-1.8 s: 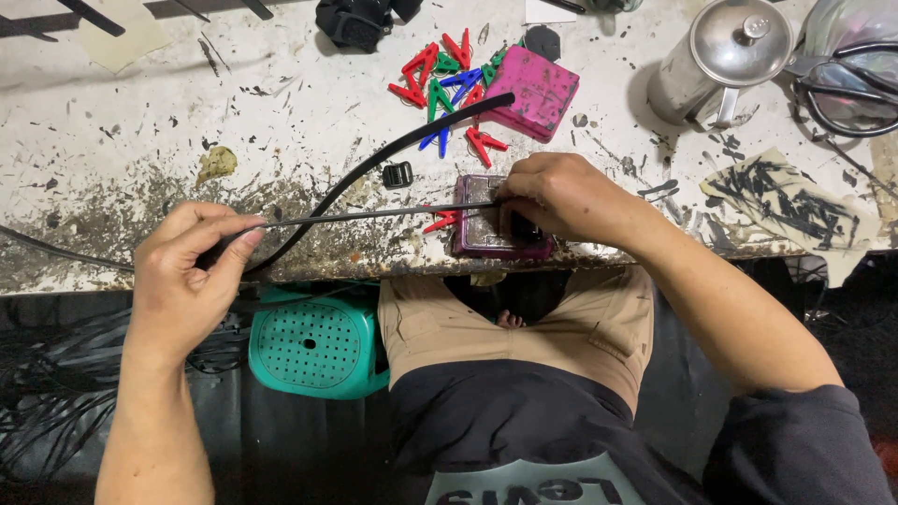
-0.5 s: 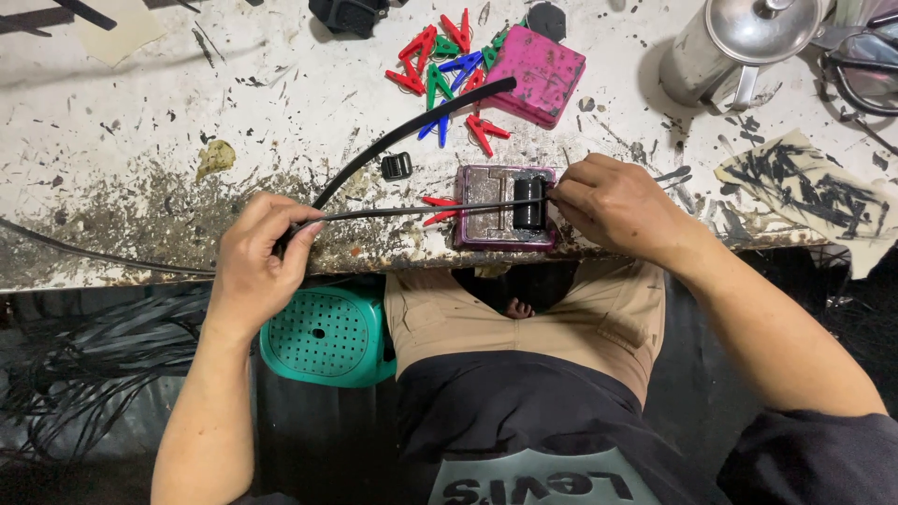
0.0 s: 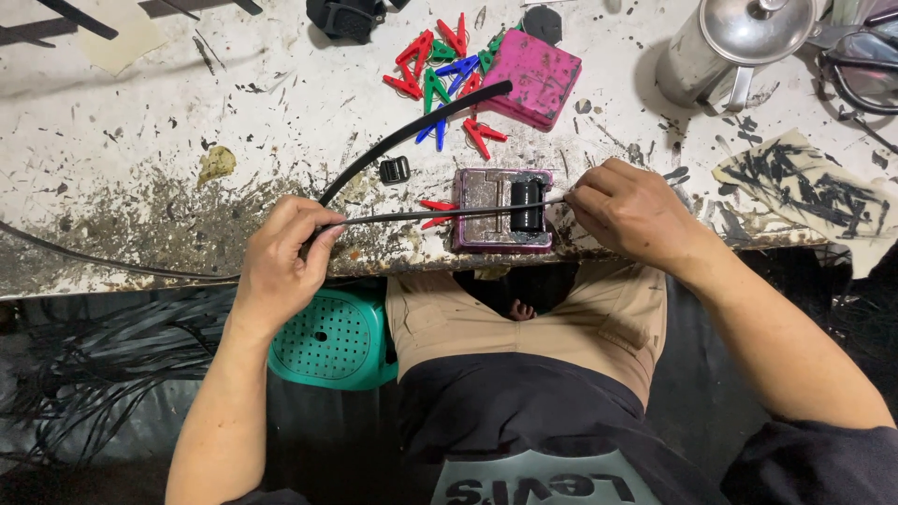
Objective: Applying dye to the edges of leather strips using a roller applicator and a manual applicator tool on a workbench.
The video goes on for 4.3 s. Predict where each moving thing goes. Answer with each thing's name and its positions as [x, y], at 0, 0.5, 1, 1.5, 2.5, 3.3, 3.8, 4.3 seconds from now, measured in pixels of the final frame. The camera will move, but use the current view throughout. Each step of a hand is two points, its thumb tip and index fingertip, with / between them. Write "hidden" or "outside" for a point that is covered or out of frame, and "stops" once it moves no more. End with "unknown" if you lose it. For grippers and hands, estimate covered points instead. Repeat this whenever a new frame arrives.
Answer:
black leather strip: [428, 215] [451, 213] [468, 214] [491, 214] [535, 215] [577, 215] [615, 218] [612, 250]
left hand: [338, 228]/[344, 223] [353, 225]/[360, 222] [373, 227]/[379, 224] [397, 227]/[402, 223] [437, 225]/[442, 217] [482, 224]/[489, 216] [511, 227]/[520, 220] [495, 280]/[487, 258]
right hand: [576, 211]/[579, 205] [588, 209]/[594, 205] [604, 207]/[611, 205] [623, 207]/[633, 206] [666, 203]/[673, 207] [713, 200]/[731, 215] [749, 212]/[762, 219] [800, 227]/[801, 229]

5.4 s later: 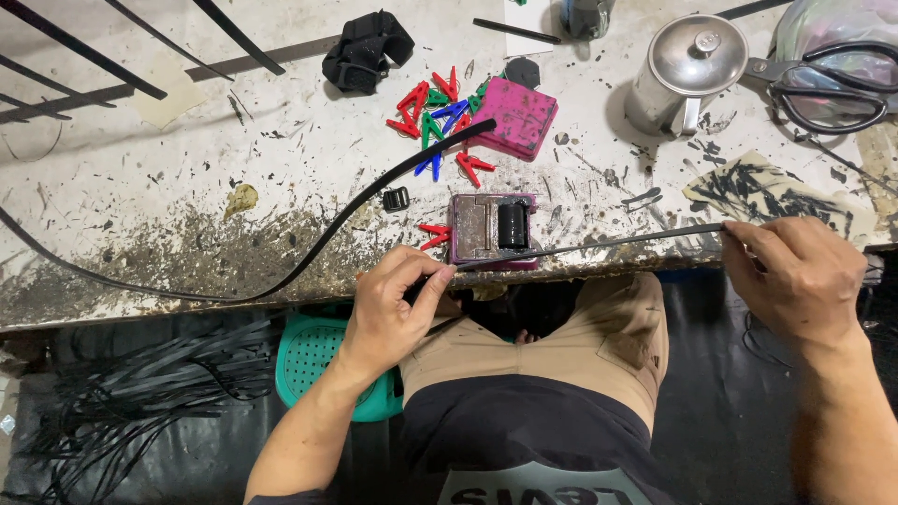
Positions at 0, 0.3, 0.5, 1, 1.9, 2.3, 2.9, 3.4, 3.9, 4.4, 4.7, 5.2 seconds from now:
black leather strip: [568, 248] [561, 249] [559, 246] [545, 252] [528, 230] [502, 221] [484, 220] [458, 226] [418, 237] [406, 240] [397, 241] [389, 242]
left hand: [449, 273]/[445, 275] [443, 270]/[439, 273] [438, 270]/[433, 270] [430, 285]/[420, 280] [409, 269]/[398, 267] [392, 253]/[382, 249] [385, 242]/[376, 240] [355, 248]/[347, 250] [318, 261]/[309, 262] [302, 268]/[294, 268] [294, 270]/[285, 270] [284, 274]/[275, 275]
right hand: [730, 226]/[735, 229] [716, 223]/[723, 227] [711, 223]/[721, 228] [715, 215]/[718, 209] [688, 200]/[716, 196] [647, 206]/[664, 203] [626, 210]/[638, 203] [580, 216]/[591, 209] [543, 224]/[551, 218] [537, 227]/[544, 221] [534, 226]/[539, 221] [522, 224]/[525, 217]

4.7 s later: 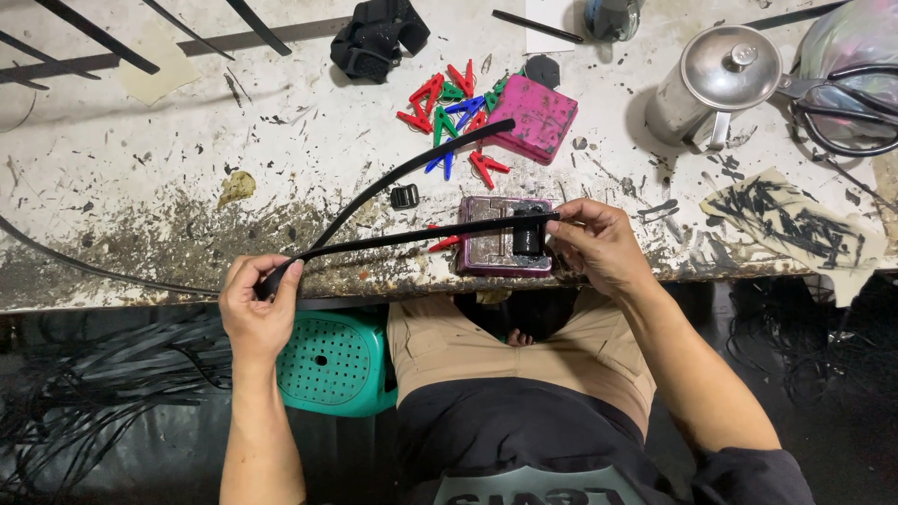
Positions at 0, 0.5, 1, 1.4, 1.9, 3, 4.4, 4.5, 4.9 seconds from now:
black leather strip: [407, 237] [399, 237] [397, 239] [403, 241] [424, 241] [460, 237] [489, 239] [488, 239] [503, 237]
left hand: [297, 262]/[287, 262] [285, 266]/[275, 266] [288, 267]/[278, 267] [297, 267]/[288, 267] [322, 261]/[313, 260] [353, 255]/[345, 255] [373, 258]/[369, 257] [377, 258]/[372, 256] [394, 256]/[390, 253]
right hand: [549, 227]/[555, 222] [538, 225]/[541, 218] [541, 227]/[544, 217] [549, 228]/[549, 219] [576, 225]/[577, 216] [607, 218]/[610, 208] [633, 221]/[634, 212] [637, 222]/[639, 212] [652, 221]/[658, 212]

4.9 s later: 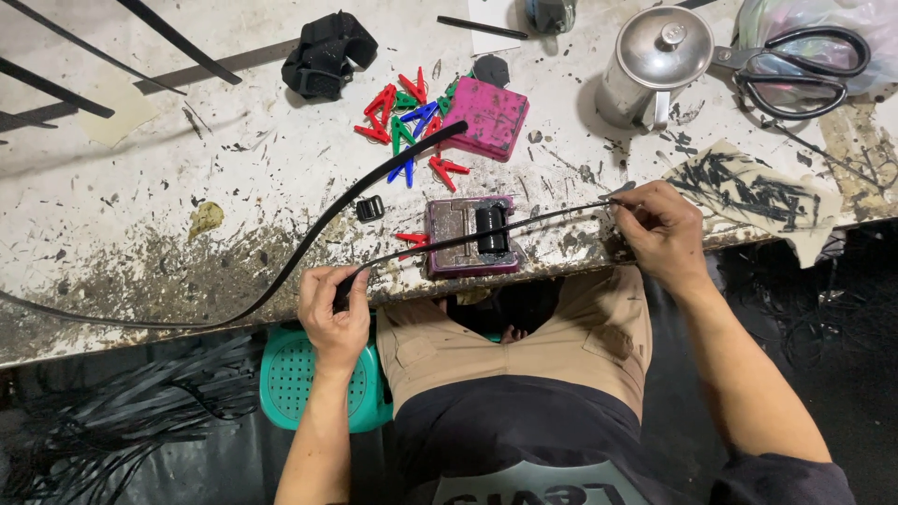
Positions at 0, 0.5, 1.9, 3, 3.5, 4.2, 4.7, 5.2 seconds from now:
black leather strip: [467, 238] [482, 238] [536, 223] [581, 220] [604, 224] [716, 239] [893, 255] outside
left hand: [362, 269]/[356, 267] [378, 269]/[374, 266] [431, 256]/[423, 247] [465, 254]/[463, 245] [473, 264]/[474, 247] [575, 285]/[578, 267] outside outside
right hand: [613, 206]/[617, 197] [631, 206]/[631, 196] [687, 198]/[689, 192] [737, 200]/[736, 197] [772, 196]/[775, 195] outside outside outside

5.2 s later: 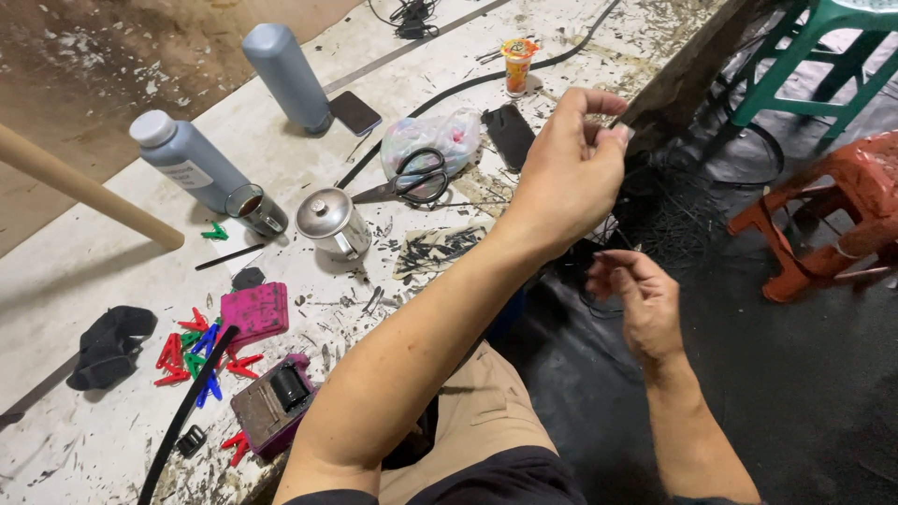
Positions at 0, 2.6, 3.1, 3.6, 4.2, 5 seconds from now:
black leather strip: [617, 123] outside outside [623, 34] [641, 101] [580, 74]
left hand: [622, 129]/[625, 113] [703, 166]/[699, 180] [698, 136]/[713, 130] [659, 141]/[658, 144] [652, 214]/[654, 213] [606, 288]/[613, 290]

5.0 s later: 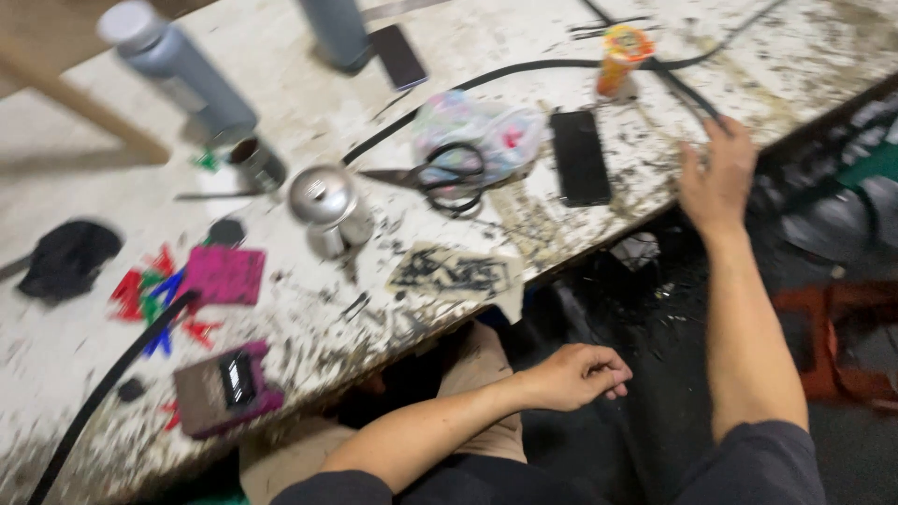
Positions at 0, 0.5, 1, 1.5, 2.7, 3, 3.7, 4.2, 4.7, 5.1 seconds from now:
black leather strip: [45, 484] [45, 484] outside outside outside outside outside [73, 449] outside outside
left hand: [620, 374]/[627, 377] [394, 464]/[388, 476] [132, 373]/[128, 363] [172, 347]/[172, 341] unknown
right hand: [682, 148]/[700, 124] [438, 305]/[437, 295] [313, 349]/[310, 344] [325, 341]/[320, 337] outside outside outside outside [62, 498]/[85, 504] [143, 420]/[151, 424]

